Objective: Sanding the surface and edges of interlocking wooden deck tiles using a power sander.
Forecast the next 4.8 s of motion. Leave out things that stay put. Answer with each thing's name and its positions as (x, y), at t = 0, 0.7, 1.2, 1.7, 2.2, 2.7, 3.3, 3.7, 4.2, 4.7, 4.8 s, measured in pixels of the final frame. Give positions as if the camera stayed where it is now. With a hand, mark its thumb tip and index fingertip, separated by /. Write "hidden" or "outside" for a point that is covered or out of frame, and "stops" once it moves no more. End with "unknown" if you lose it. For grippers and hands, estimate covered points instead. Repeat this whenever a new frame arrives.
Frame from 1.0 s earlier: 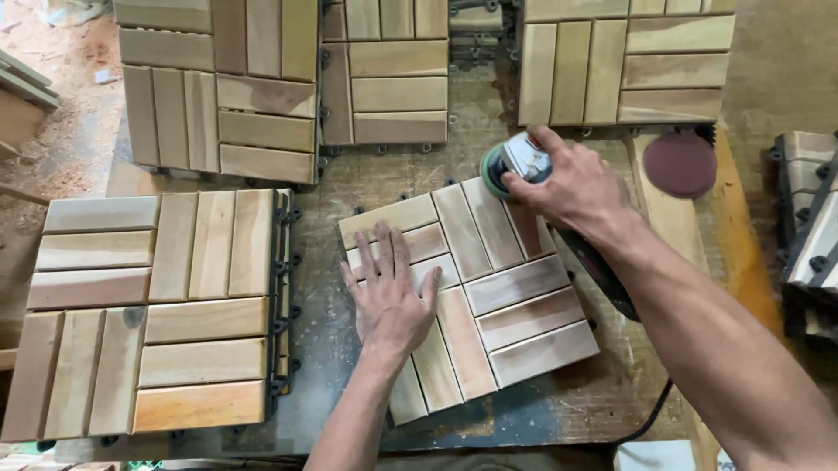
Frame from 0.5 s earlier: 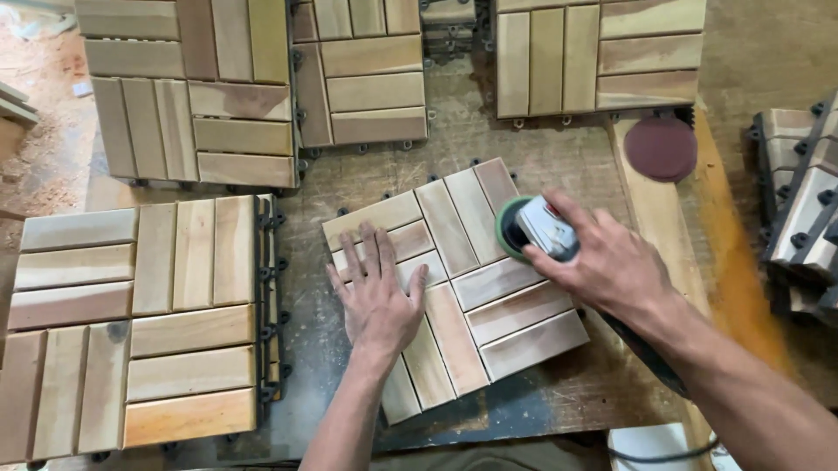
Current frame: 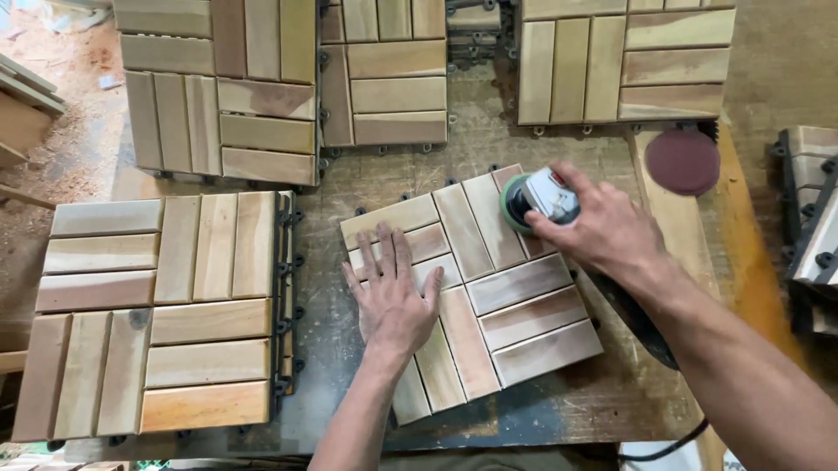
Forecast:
corded power sander with green pad: (583, 245) (643, 330) (581, 249) (534, 278) (526, 241) (405, 271) (572, 243) (537, 250) (429, 274) (527, 245) (563, 213)
left hand: (440, 272)/(396, 228) (440, 273)/(395, 229) (432, 268)/(394, 226) (427, 266)/(395, 235) (471, 346)/(412, 294) (427, 357)/(415, 334) (423, 314)/(358, 288) (422, 316)/(361, 287) (399, 321)/(338, 299) stops
right hand: (531, 217)/(556, 162) (581, 306)/(593, 237) (525, 218)/(545, 163) (479, 263)/(493, 203) (458, 206)/(483, 156) (341, 250)/(354, 192) (510, 203)/(550, 149) (479, 212)/(506, 155) (367, 251)/(378, 192) (464, 202)/(510, 156) (519, 160)/(546, 154)

